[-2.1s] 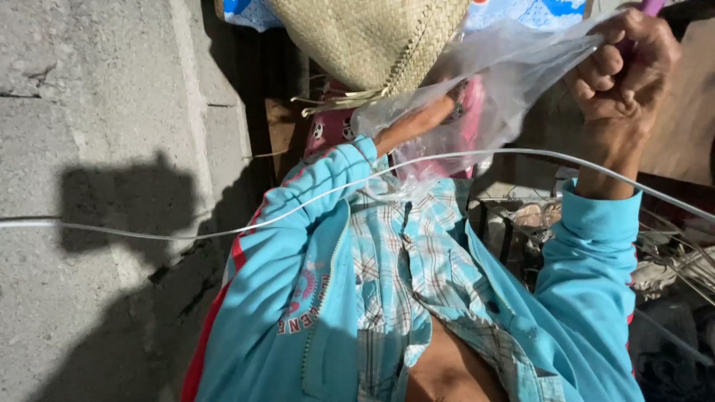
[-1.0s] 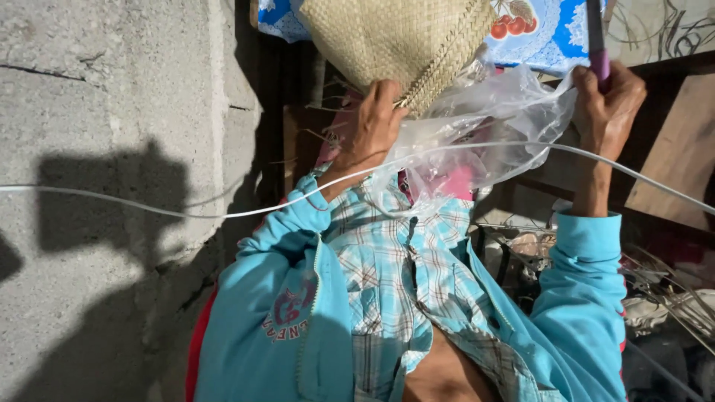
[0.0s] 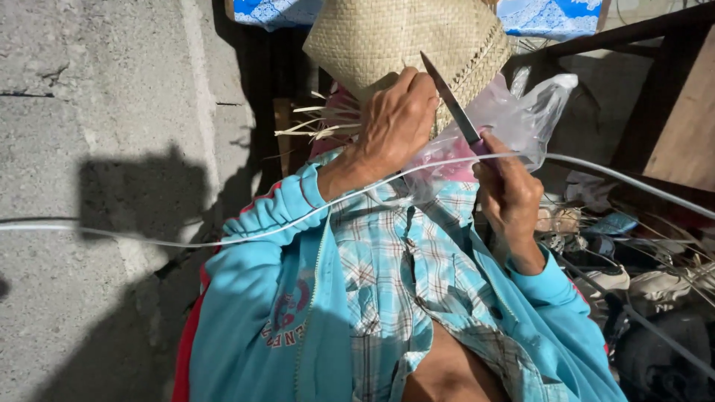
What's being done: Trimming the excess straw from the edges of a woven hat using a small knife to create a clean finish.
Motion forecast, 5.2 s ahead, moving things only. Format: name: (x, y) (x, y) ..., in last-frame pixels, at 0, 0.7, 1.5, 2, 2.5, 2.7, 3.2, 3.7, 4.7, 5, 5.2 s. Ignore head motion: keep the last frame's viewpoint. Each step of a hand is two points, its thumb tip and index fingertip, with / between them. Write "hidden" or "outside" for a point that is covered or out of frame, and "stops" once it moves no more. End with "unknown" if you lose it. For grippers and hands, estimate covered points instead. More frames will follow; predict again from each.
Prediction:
woven straw hat: (407, 47) (404, 47) (387, 44) (387, 44) (387, 39) (387, 41) (383, 56) (386, 61) (384, 63) stops
knife with purple handle: (460, 117) (446, 114) (427, 65) (439, 43) (427, 72) (421, 82) (408, 109) (413, 109) (415, 113) (412, 122) (410, 124)
clear plastic bag: (503, 128) (503, 128) (517, 105) (528, 88) (499, 117) stops
left hand: (430, 92)/(427, 96) (423, 101)/(422, 107) (469, 161)/(458, 168) (467, 147)/(465, 158) (422, 101)/(406, 89) (413, 104)/(401, 97) (402, 121)/(390, 119) (417, 114)/(396, 113) (392, 121)/(392, 115) (386, 120)/(391, 117) (389, 120)/(391, 122)
right hand: (476, 165)/(489, 136) (466, 159)/(474, 133) (447, 99)/(444, 70) (462, 77)/(462, 48) (446, 102)/(443, 77) (439, 109)/(438, 81) (431, 139)/(428, 115) (433, 141)/(431, 119) (434, 143)/(436, 126) (431, 152)/(433, 136) (428, 156)/(430, 139)

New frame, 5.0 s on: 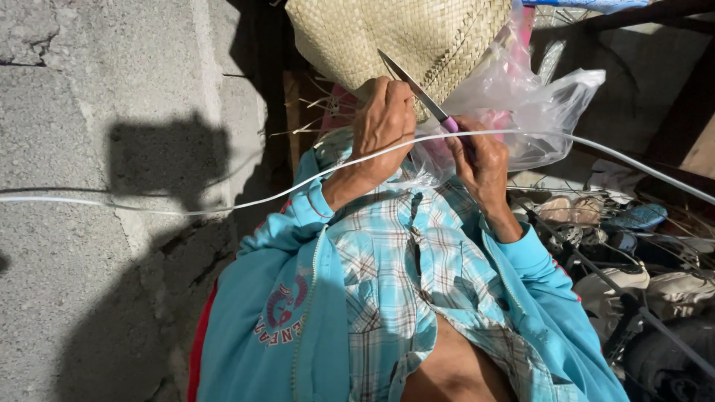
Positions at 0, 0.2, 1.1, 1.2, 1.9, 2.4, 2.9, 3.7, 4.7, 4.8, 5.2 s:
woven straw hat: (399, 39) (398, 39) (387, 40) (388, 41) (385, 40) (381, 32) stops
knife with purple handle: (429, 104) (427, 106) (410, 107) (410, 108) (408, 108) (404, 100) (405, 99) (401, 91) (408, 91) (406, 90) (405, 87)
left hand: (401, 101)/(406, 99) (404, 102)/(406, 103) (391, 103)/(388, 109) (391, 103)/(388, 109) (395, 103)/(393, 107) (390, 99)/(392, 103) (390, 99)/(394, 100) (390, 97)/(394, 104) stops
right hand: (448, 138)/(451, 121) (444, 143)/(448, 124) (427, 142)/(430, 124) (426, 141)/(429, 123) (425, 141)/(427, 126) (425, 132)/(423, 116) (422, 127)/(420, 115) (417, 121)/(414, 108) (425, 123)/(420, 108) (422, 119)/(416, 104) (420, 116)/(415, 99)

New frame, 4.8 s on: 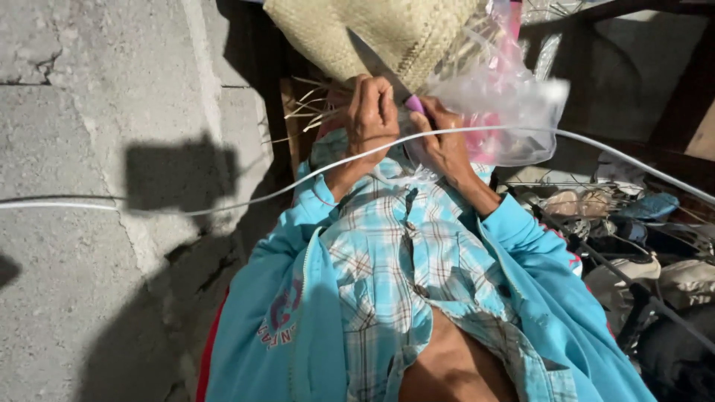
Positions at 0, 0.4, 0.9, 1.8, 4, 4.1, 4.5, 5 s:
woven straw hat: (371, 33) (367, 33) (370, 16) stops
knife with purple handle: (397, 85) (395, 82) (465, 105) (581, 107) (612, 85) (611, 85) (614, 77) (647, 46)
clear plastic bag: (500, 112) (500, 112) (500, 112) (500, 76) (489, 106) (491, 105) (494, 102) (502, 96)
left hand: (381, 90)/(386, 100) (381, 87)/(382, 97) (450, 137)/(452, 139) (490, 128)/(489, 120) outside outside unknown
right hand: (414, 113)/(408, 99) (412, 110)/(407, 94) (473, 139)/(479, 125) (531, 142)/(538, 130) (544, 127)/(557, 117) (548, 116)/(560, 106) (549, 117)/(562, 109) (559, 102)/(579, 71)

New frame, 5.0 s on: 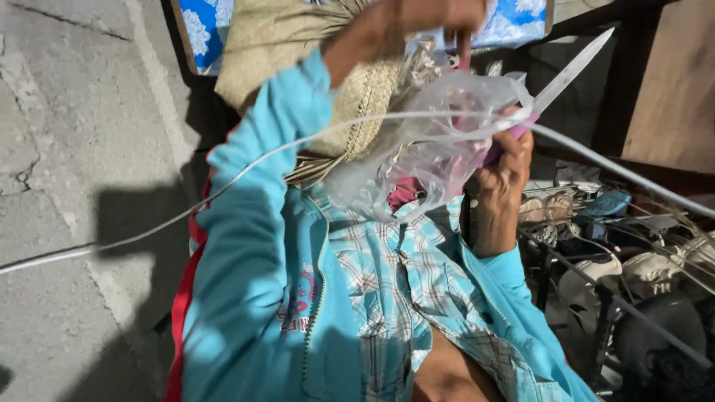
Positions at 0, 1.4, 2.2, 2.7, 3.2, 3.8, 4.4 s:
woven straw hat: (318, 78) (318, 78) (300, 89) (298, 73) (296, 55) (280, 106) (299, 107)
knife with purple handle: (550, 94) (574, 145) (601, 93) outside (389, 29) (370, 106) (353, 133)
clear plastic bag: (438, 147) (439, 144) (375, 169) stops
left hand: (482, 59)/(481, 47) (469, 65)/(455, 68) (331, 66)/(317, 30) unknown
right hand: (490, 143)/(502, 116) (500, 189)/(513, 168) (561, 99)/(554, 106) (380, 12)/outside (359, 54)/(373, 49) (343, 136)/(353, 144) (369, 179)/(374, 150)

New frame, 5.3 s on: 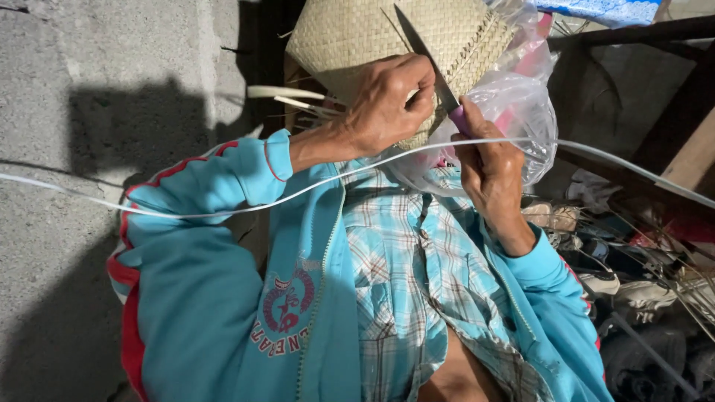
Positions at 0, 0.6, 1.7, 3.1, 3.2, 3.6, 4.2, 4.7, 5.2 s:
woven straw hat: (397, 50) (397, 50) (394, 70) (391, 78) (390, 79) (392, 83) (393, 89) (391, 91) (397, 97)
knife with purple handle: (438, 80) (428, 86) (423, 111) (414, 127) (413, 128) (410, 130) (406, 120) (406, 123) (413, 130)
bunch of straw trimmings: hidden hidden (397, 126) (392, 140) (392, 140) (393, 146) (384, 142) (385, 143) (391, 148)
left hand: (420, 88)/(422, 97) (414, 96)/(419, 105) (401, 125)/(408, 120) (406, 131)/(405, 134) (406, 134)/(403, 137) (405, 134)/(402, 144) (378, 141)/(384, 133) (400, 140)/(397, 137) (408, 141)/(401, 140)
right hand: (457, 135)/(467, 101) (455, 134)/(455, 98) (443, 155)/(451, 127) (432, 162)/(434, 135) (435, 167)/(435, 142) (435, 167)/(432, 142) (426, 149)/(425, 127) (427, 158)/(433, 133) (433, 165)/(437, 140)

